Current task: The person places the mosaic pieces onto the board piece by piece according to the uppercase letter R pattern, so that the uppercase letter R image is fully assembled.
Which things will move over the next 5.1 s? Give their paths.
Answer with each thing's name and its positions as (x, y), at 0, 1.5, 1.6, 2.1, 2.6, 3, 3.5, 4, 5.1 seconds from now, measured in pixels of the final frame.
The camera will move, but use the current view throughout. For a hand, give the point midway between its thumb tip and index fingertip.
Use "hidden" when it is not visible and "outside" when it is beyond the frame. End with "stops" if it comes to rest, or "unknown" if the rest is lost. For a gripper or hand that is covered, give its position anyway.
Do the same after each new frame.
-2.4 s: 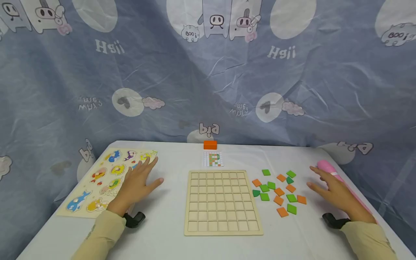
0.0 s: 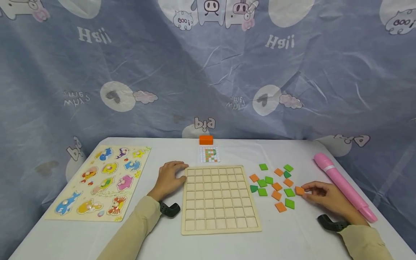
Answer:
orange square tile: (300, 191) (268, 182) (265, 180) (249, 179) (234, 177) (222, 175) (210, 175) (207, 177) (207, 178)
right hand: (309, 193) (276, 181) (273, 181) (258, 180) (241, 177) (230, 175) (217, 175) (213, 176) (226, 173)

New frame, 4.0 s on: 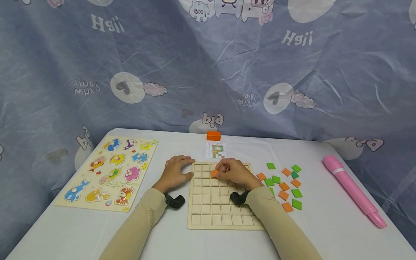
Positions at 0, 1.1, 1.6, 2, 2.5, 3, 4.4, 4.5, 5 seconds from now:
light green square tile: (276, 180) (276, 180) (276, 180) (276, 180) (276, 180) (276, 180) (276, 175) (276, 174) (267, 169)
right hand: (221, 173) (234, 171) (261, 169) (281, 171) (287, 173) (285, 179) (284, 177) (284, 176) (275, 171)

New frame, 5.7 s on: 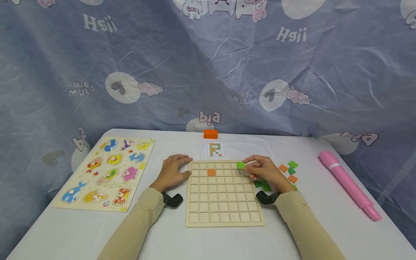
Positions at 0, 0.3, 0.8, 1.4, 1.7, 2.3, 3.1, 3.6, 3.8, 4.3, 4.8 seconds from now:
light green square tile: (240, 165) (231, 166) (222, 169) (220, 171) stops
right hand: (248, 167) (238, 168) (230, 169) (227, 172) (226, 172) (232, 171) (284, 172) (290, 175) (290, 177) (289, 183) (288, 184)

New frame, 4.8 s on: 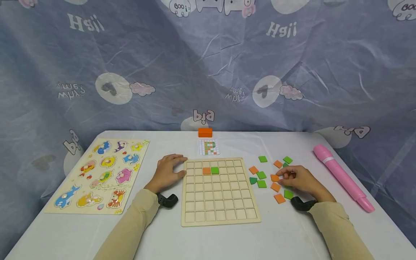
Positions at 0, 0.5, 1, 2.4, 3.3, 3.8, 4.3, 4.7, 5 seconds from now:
orange square tile: (275, 178) (275, 176) (263, 167) (227, 168) (223, 169) stops
right hand: (283, 180) (283, 177) (270, 167) (233, 168) (229, 170) (237, 167) (255, 171) (261, 172) (261, 177)

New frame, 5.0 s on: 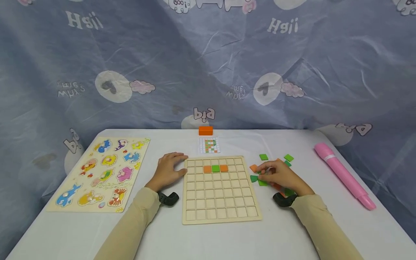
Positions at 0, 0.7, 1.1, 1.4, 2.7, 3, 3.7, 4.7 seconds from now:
dark green quarter-circle tile: (254, 178) (254, 178) (256, 179) (256, 176) (249, 164) (242, 163) (232, 166) (231, 168)
right hand: (262, 175) (260, 180) (262, 180) (263, 177) (254, 162) (248, 162) (238, 164) (236, 167)

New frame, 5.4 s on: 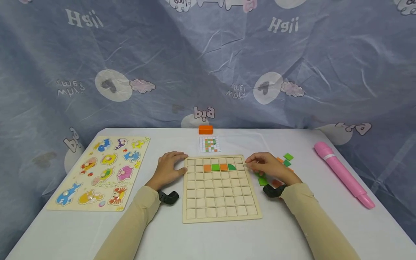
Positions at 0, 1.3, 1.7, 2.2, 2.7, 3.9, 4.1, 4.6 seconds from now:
light green square tile: (263, 181) (263, 181) (263, 181) (263, 181) (261, 179) (221, 174) (216, 174) (209, 174)
right hand: (252, 165) (275, 176) (272, 182) (271, 184) (270, 182) (229, 175) (224, 175) (217, 176)

